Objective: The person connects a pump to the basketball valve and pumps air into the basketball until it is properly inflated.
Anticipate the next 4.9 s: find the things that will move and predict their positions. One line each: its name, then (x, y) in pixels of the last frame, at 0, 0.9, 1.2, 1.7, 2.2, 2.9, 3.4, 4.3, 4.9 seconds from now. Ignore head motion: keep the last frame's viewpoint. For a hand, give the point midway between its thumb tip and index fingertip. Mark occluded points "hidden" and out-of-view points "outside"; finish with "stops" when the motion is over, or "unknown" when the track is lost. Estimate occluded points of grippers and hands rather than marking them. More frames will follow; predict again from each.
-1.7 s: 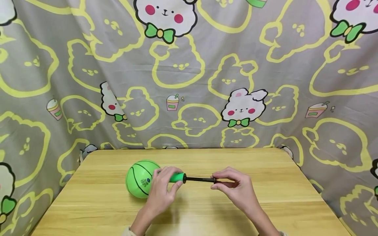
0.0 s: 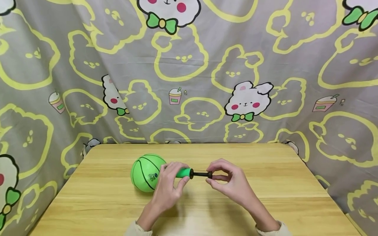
green and black hand pump: (191, 174) (184, 170) (184, 171) (187, 173) (193, 178) (191, 176) (187, 172) stops
left hand: (190, 174) (184, 171) (184, 172) (187, 175) (193, 179) (191, 178) (186, 174) (183, 173) (186, 175)
right hand: (208, 178) (221, 175) (219, 174) (211, 177) (202, 181) (203, 180) (214, 176) (219, 177) (212, 178)

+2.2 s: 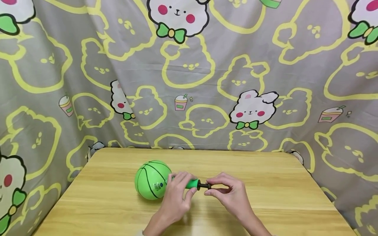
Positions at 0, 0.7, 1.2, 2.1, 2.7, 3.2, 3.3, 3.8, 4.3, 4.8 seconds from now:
green and black hand pump: (198, 184) (196, 182) (192, 178) (189, 178) (191, 179) (196, 183) (198, 185) (198, 185) (192, 180) (190, 179)
left hand: (197, 186) (196, 184) (190, 180) (188, 179) (191, 181) (196, 186) (197, 187) (197, 186) (191, 182) (189, 180)
right hand: (207, 188) (208, 187) (220, 183) (224, 184) (217, 185) (207, 189) (205, 190) (205, 189) (217, 187) (226, 186)

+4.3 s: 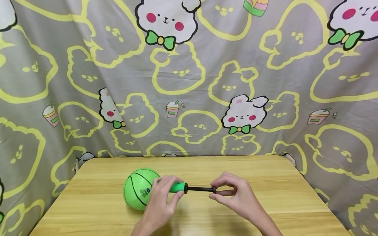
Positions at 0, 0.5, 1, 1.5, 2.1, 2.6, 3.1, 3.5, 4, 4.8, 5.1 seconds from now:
green and black hand pump: (185, 188) (183, 186) (183, 187) (183, 187) (187, 190) (194, 193) (192, 191) (189, 187) (185, 184) stops
left hand: (184, 189) (182, 188) (182, 188) (182, 189) (187, 192) (193, 195) (191, 192) (187, 189) (182, 186) stops
right hand: (211, 193) (220, 193) (219, 192) (218, 193) (209, 195) (199, 198) (201, 195) (210, 193) (219, 190) (217, 190) (214, 191)

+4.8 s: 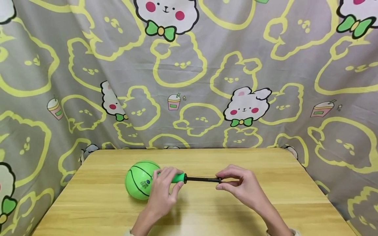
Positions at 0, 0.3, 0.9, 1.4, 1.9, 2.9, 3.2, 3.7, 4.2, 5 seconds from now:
green and black hand pump: (185, 178) (185, 179) (189, 183) (193, 187) (192, 185) (188, 182) (188, 180) (189, 182) (192, 183) (192, 183)
left hand: (184, 179) (184, 180) (189, 184) (193, 188) (192, 186) (187, 183) (186, 182) (189, 183) (193, 185) (192, 185)
right hand: (217, 183) (214, 184) (204, 188) (198, 191) (198, 188) (224, 190) (225, 188) (219, 188) (204, 188) (206, 189)

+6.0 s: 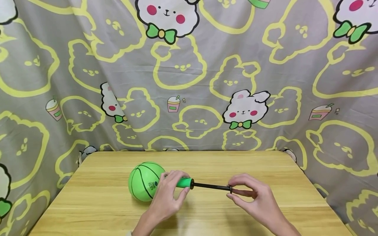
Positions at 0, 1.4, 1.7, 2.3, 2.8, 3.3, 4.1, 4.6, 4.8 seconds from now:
left hand: (190, 185) (192, 187) (192, 189) (188, 188) (185, 188) (185, 189) (190, 190) (194, 191) (194, 191)
right hand: (230, 192) (207, 191) (200, 191) (203, 193) (220, 196) (226, 197) (217, 195) (205, 193) (202, 193)

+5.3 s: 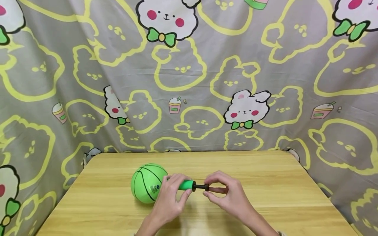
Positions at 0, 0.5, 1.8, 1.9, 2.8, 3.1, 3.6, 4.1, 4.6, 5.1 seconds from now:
right hand: (204, 191) (218, 188) (217, 190) (215, 190) (201, 191) (209, 190) (222, 187) (228, 188) (219, 191) (205, 191)

